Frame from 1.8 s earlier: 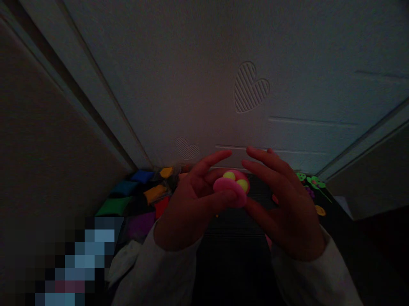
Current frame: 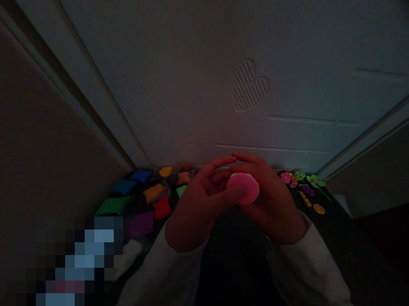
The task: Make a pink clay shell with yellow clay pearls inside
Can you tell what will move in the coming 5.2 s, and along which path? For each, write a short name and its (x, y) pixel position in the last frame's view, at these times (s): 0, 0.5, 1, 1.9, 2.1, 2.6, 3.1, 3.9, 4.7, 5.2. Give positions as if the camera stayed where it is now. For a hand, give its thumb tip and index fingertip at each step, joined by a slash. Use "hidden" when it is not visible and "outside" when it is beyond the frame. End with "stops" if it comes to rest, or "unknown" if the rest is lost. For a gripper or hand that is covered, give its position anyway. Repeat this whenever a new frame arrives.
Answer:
pink clay shell with yellow pearls: (243, 188) (249, 192) (251, 194) (228, 172) (228, 168) (227, 170) (228, 170) (232, 168) (241, 173) (247, 213)
left hand: (245, 186)/(234, 158) (250, 194)/(239, 160) (252, 193)/(239, 161) (220, 167)/(225, 160) (221, 165)/(226, 161) (226, 168)/(227, 159) (228, 168)/(224, 156) (234, 172)/(234, 157) (240, 180)/(236, 161) (225, 168)/(222, 158)
right hand: (232, 194)/(228, 172) (231, 193)/(245, 145) (232, 194)/(231, 165) (234, 192)/(243, 153) (231, 190)/(238, 157) (234, 185)/(237, 159) (236, 183)/(237, 157) (240, 185)/(241, 163) (245, 179)/(240, 161) (248, 213)/(243, 197)

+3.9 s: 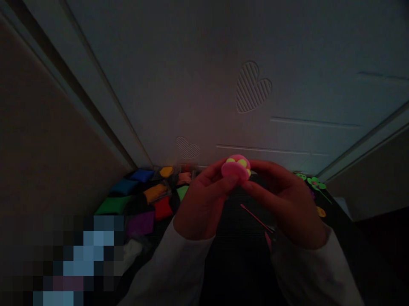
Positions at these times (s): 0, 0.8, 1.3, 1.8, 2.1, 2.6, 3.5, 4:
pink clay shell with yellow pearls: (236, 169) (244, 174) (248, 213) (233, 232) (227, 238) stops
small pink clay lump: hidden hidden hidden (195, 216) (197, 217) (205, 208) (205, 211) hidden
left hand: (238, 173)/(238, 158) (244, 181)/(239, 163) (230, 169)/(226, 159) unknown
right hand: (244, 186)/(245, 165) (249, 181)/(244, 163) (251, 214)/(245, 198) unknown

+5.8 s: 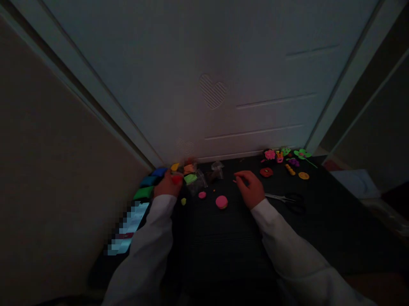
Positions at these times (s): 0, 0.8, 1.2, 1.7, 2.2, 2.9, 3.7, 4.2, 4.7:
bag of red clay: (176, 179) (214, 184) (214, 182) (212, 184) (213, 187) (213, 180) stops
left hand: (181, 179)/(176, 175) (212, 190)/(214, 180) (208, 191)/(204, 177) (212, 187)/(209, 176) (211, 189)/(209, 177) (219, 196)/(217, 192) (217, 196)/(219, 201) (216, 197)/(218, 203) (214, 196)/(216, 197)
right hand: (235, 177)/(235, 170) (223, 188)/(222, 190) (229, 182)/(228, 184) (223, 186)/(225, 189) (225, 188)/(224, 190) (220, 194)/(218, 195) (221, 197)/(217, 194) (221, 194)/(219, 194) (221, 193)/(220, 194)

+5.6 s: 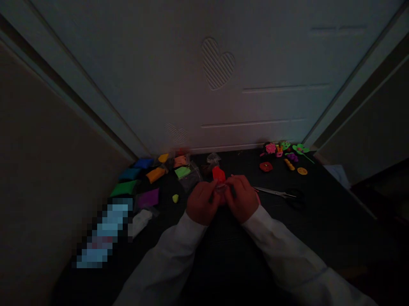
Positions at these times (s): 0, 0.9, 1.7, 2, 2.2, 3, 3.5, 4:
bag of red clay: (219, 178) (218, 187) (219, 189) (220, 189) (219, 188) (217, 192) (218, 191) (211, 185)
left hand: (217, 190)/(218, 182) (216, 191)/(217, 181) (216, 191)/(218, 187) (216, 191)/(218, 186) (216, 191)/(217, 187) (216, 195)/(218, 192) (215, 192)/(217, 188) (210, 187)/(211, 182)
right hand: (223, 188)/(223, 183) (228, 184)/(226, 181) (220, 194)/(219, 189) (222, 195)/(219, 190) (223, 193)/(219, 186) (225, 199)/(219, 193) (224, 197)/(219, 192) (246, 177)/(240, 179)

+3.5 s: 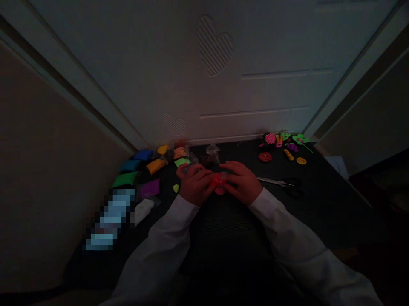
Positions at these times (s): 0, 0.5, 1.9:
bag of red clay: (217, 180) (210, 174) (176, 165)
left hand: (214, 181)/(216, 177) (209, 177)/(210, 172) (177, 165)/(172, 162)
right hand: (222, 185)/(218, 181) (244, 165)/(238, 168) (248, 156)/(241, 153)

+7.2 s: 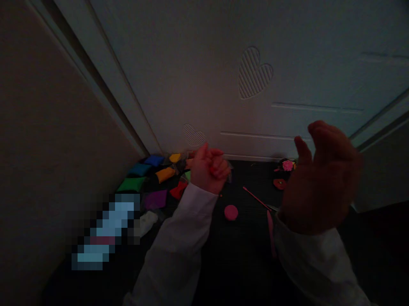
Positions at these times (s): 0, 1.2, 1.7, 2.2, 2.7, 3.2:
small red clay piece: (210, 163) (251, 169) (258, 177) (257, 172) (235, 184) (234, 210)
left hand: (209, 146)/(220, 153) (255, 176)/(252, 139) (255, 182)/(256, 143) (252, 175)/(253, 139) (236, 188)/(238, 179) (236, 207)/(237, 200)
right hand: (326, 164)/(316, 132) (254, 177)/(254, 164) (259, 186)/(257, 172) (257, 181)/(260, 167) (309, 165)/(323, 136) (384, 155)/(392, 134)

